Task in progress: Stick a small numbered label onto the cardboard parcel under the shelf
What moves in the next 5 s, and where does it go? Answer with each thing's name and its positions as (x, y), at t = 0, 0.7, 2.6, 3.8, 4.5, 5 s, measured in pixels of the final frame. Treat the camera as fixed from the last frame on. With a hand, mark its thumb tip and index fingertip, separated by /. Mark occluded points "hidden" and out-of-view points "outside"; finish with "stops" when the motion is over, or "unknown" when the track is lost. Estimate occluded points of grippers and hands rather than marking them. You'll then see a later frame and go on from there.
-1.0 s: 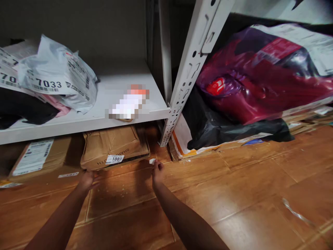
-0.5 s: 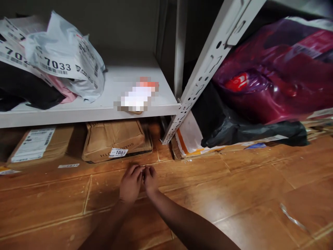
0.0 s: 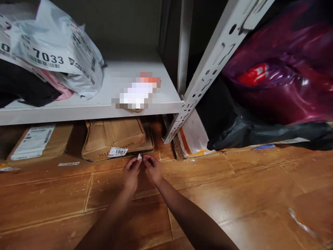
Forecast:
small white numbered label: (139, 158) (134, 158) hidden (141, 167) (142, 165) (139, 156)
left hand: (141, 158)/(138, 158) (135, 158)/(133, 161) (143, 170)/(141, 168) (142, 170)/(140, 168) (142, 168)/(138, 163) (138, 173)/(139, 164)
right hand: (143, 158)/(143, 156) (136, 155)/(137, 159) unknown

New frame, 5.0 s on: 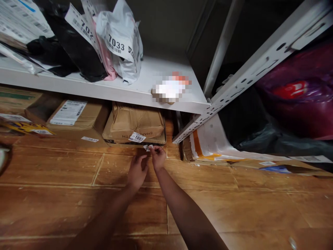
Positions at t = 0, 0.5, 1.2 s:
left hand: (145, 164)/(147, 156) (144, 161)/(148, 153) (136, 158)/(148, 150)
right hand: (150, 146)/(151, 148) (151, 144)/(152, 148) (150, 146)/(159, 145)

